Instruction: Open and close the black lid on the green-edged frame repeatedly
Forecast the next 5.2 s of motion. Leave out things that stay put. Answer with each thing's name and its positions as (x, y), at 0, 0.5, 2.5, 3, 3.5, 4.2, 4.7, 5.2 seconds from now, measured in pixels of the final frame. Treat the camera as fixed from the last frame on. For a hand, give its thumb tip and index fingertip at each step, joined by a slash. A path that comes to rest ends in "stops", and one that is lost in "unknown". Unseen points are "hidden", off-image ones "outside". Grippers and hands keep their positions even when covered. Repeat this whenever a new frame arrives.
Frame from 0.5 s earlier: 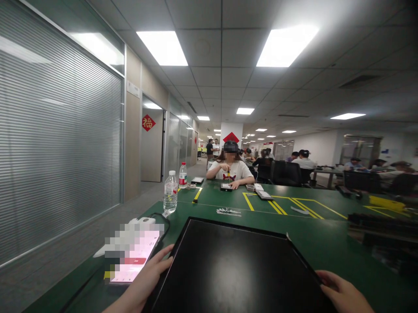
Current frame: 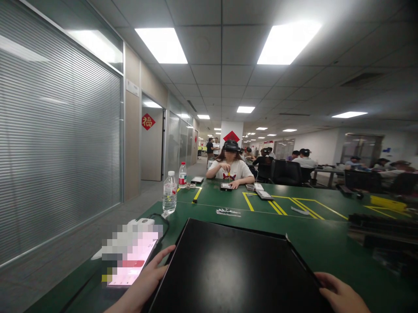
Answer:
black flat lid panel: (234, 259) (232, 259) (348, 253) (352, 258) (356, 264) (356, 266) (341, 258) (267, 255)
left hand: (177, 263)/(174, 247) (174, 255)/(180, 254) (181, 289)/(189, 268) (164, 296)/(189, 273) (173, 294)/(191, 283) (177, 303)/(194, 295) (178, 298)/(192, 290) (172, 254)/(175, 246)

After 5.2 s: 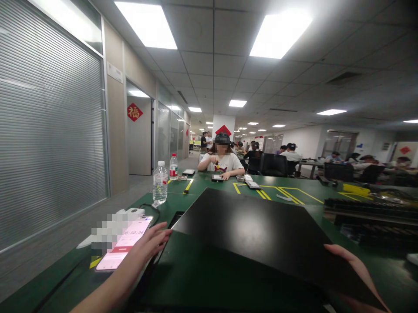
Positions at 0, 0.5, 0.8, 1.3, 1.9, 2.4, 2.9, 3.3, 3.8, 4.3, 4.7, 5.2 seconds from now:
black flat lid panel: (251, 231) (234, 231) (217, 237) (220, 235) (224, 238) (226, 242) (226, 245) stops
left hand: (161, 228)/(165, 224) (152, 232)/(159, 224) (153, 230)/(159, 219) (161, 230)/(160, 217) (167, 233)/(169, 221) (172, 239)/(171, 226) (174, 242)/(172, 228) (173, 242)/(171, 229) (174, 245)/(176, 229) (173, 245)/(172, 228) (174, 247)/(172, 231) (174, 250)/(173, 234)
right hand: (325, 247)/(326, 246) (294, 239)/(286, 239) (288, 255)/(275, 245) (296, 236)/(291, 233) (301, 236)/(294, 236) (303, 239)/(297, 240) (302, 239)/(297, 243) (299, 241)/(297, 249) (297, 246)/(296, 253) (296, 248)/(295, 253) (297, 249)/(296, 256) (298, 251)/(296, 258)

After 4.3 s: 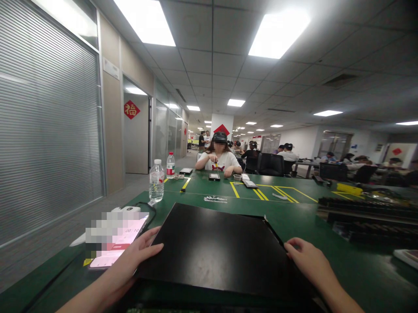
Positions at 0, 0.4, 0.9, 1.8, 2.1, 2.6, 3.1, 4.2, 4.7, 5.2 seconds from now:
black flat lid panel: (218, 243) (218, 244) (218, 244) (218, 244) (218, 243) (216, 245) (214, 244) (214, 252) stops
left hand: (166, 240)/(165, 224) (166, 243)/(166, 227) (166, 245)/(166, 230) (166, 244)/(164, 226) (166, 244)/(164, 228) (164, 243)/(166, 229) (158, 240)/(160, 233) (157, 254)/(162, 246) (154, 256)/(161, 243) (152, 260)/(165, 245)

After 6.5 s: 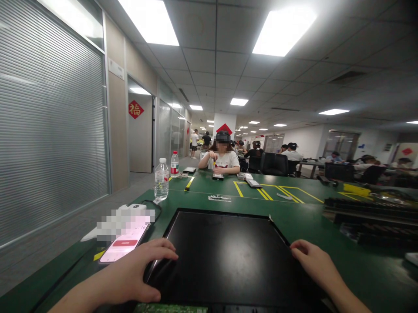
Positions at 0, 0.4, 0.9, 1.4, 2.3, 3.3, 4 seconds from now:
left hand: (152, 296)/(177, 258) (149, 292)/(179, 263) (146, 293)/(178, 265) (152, 293)/(176, 260) (157, 254)/(170, 243) (158, 251)/(166, 233) (158, 251)/(161, 239)
right hand: (295, 249)/(291, 251) (296, 250)/(292, 251) (296, 250)/(292, 252) (296, 249)/(291, 251) (299, 259)/(288, 254) (301, 262)/(289, 254) (298, 258)/(288, 252)

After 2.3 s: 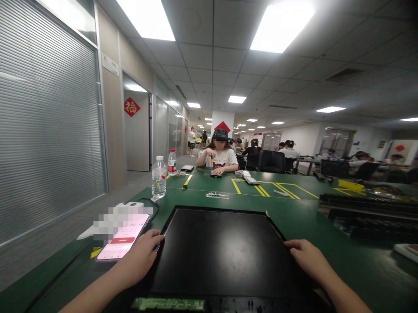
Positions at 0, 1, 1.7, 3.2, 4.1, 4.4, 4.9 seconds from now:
left hand: (153, 248)/(166, 238) (154, 245)/(162, 228) (154, 245)/(158, 235) (147, 248)/(157, 240) (158, 236)/(158, 225) (164, 238)/(162, 225) (165, 240)/(165, 226)

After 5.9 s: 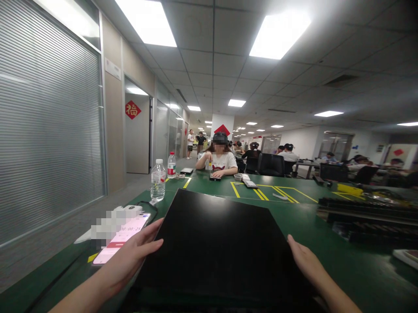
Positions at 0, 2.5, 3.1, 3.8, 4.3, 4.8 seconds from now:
black flat lid panel: (222, 238) (315, 230) (312, 233) (310, 228) (275, 230) (234, 233)
left hand: (163, 236)/(168, 218) (166, 267)/(173, 246) (165, 268)/(173, 248) (165, 266)/(172, 247) (165, 241)/(169, 234) (155, 229)/(163, 225)
right hand: (288, 235)/(282, 242) (326, 245)/(333, 245) (324, 252)/(334, 256) (318, 247)/(326, 245) unknown

